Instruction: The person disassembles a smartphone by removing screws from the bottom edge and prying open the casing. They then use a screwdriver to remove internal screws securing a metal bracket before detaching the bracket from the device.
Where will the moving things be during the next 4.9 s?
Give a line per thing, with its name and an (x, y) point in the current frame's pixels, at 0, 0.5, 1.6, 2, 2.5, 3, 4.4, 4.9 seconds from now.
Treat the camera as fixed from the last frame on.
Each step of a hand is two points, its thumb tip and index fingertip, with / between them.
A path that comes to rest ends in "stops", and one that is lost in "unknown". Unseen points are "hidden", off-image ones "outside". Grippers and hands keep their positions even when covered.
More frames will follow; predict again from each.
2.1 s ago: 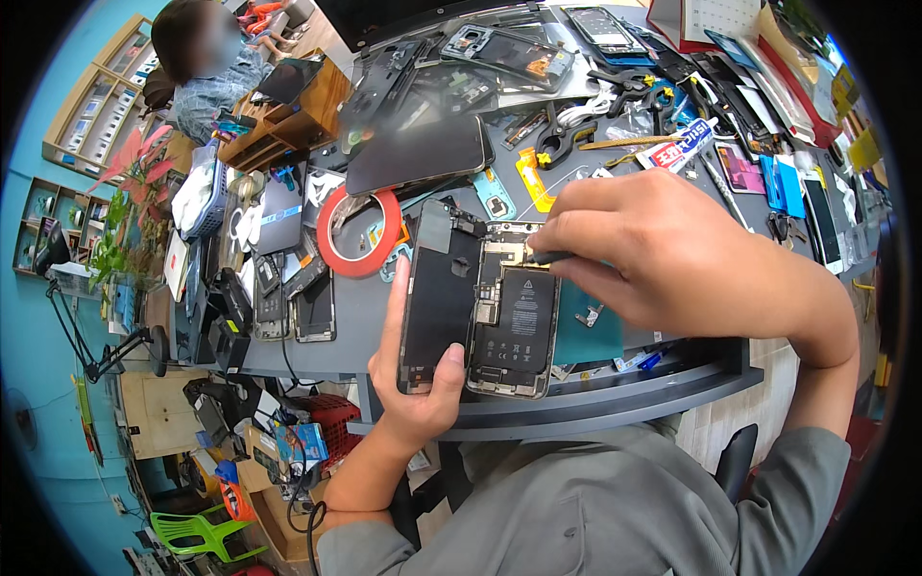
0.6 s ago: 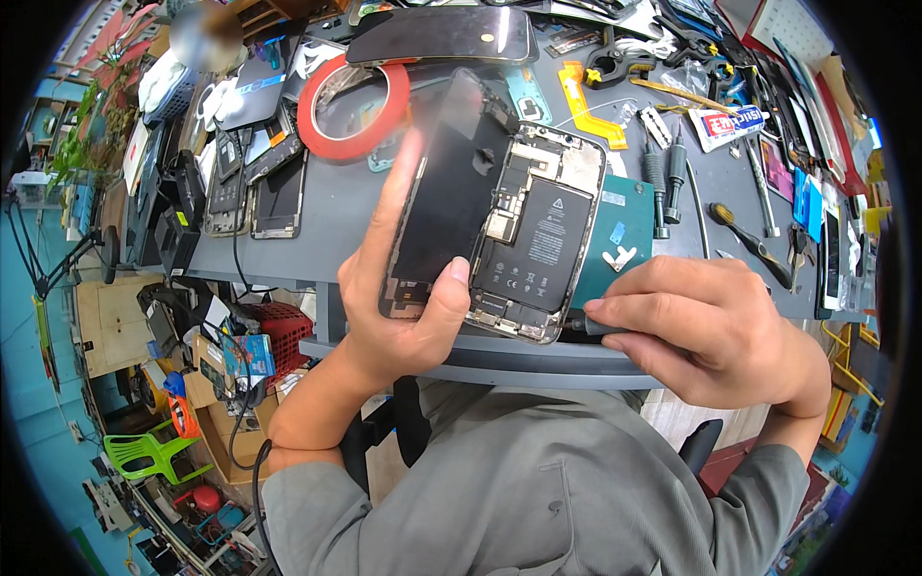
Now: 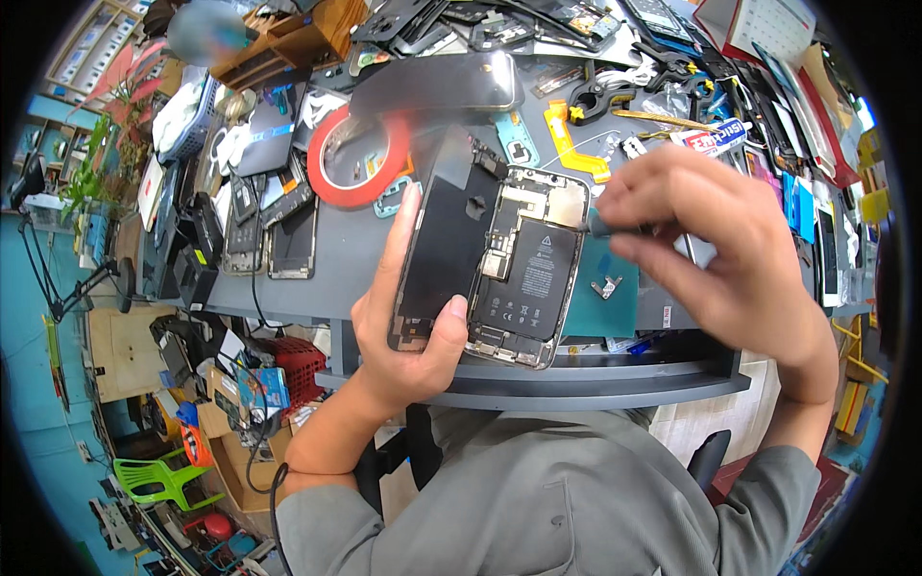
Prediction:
gray precision screwdriver: (605, 225) (582, 177) (536, 172) (519, 171) (527, 175) (543, 181) (619, 293) (579, 171)
left hand: (452, 298)/(403, 187) (449, 302)/(407, 203) (459, 299)/(410, 196) (471, 294)/(422, 190) (467, 293)/(418, 190) (466, 294)/(416, 189) (458, 297)/(418, 190) (456, 298)/(412, 189)
right hand: (629, 246)/(626, 219) (582, 193)/(575, 173) (534, 194)/(494, 161) (539, 188)/(500, 158) (548, 180)/(494, 158) (565, 201)/(571, 179) (635, 306)/(622, 283) (570, 183)/(571, 161)

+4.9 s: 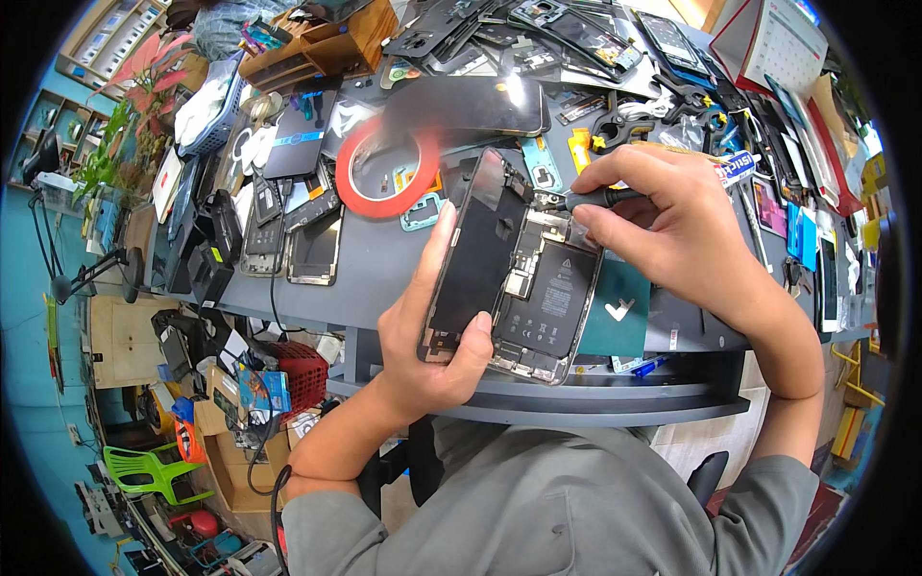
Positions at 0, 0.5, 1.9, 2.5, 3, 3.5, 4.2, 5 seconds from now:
gray precision screwdriver: (598, 199) (591, 197) hidden (561, 192) (617, 363) (623, 365) (575, 201) (563, 196)
right hand: (589, 209)/(591, 189) (584, 213)/(586, 189) (547, 211)/(529, 175) (583, 207)/(572, 185) (629, 375)/(619, 357) (630, 377)/(624, 358) (550, 228)/(561, 206) (552, 223)/(557, 190)

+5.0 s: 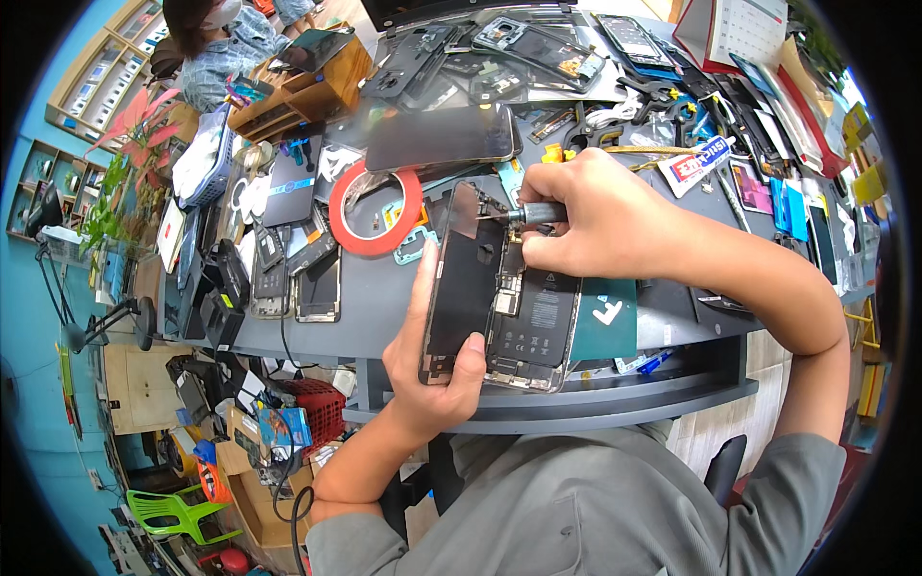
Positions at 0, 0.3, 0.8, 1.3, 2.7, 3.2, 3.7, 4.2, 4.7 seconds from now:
gray precision screwdriver: (540, 213) (560, 225) (575, 225) (589, 240) (634, 232) (551, 240) (533, 265) (594, 295) (592, 304)
metal connector bracket: (517, 243) (531, 248) (544, 235) (556, 241) (602, 279) (602, 279) hidden hidden hidden
right hand: (531, 241)/(535, 208) (547, 247)/(549, 215) (558, 252)/(552, 218) (569, 250)/(566, 226) (616, 248)/(603, 230) (560, 249)/(539, 232) (556, 260)/(557, 245) (591, 304)/(554, 278) (573, 329)/(537, 277)

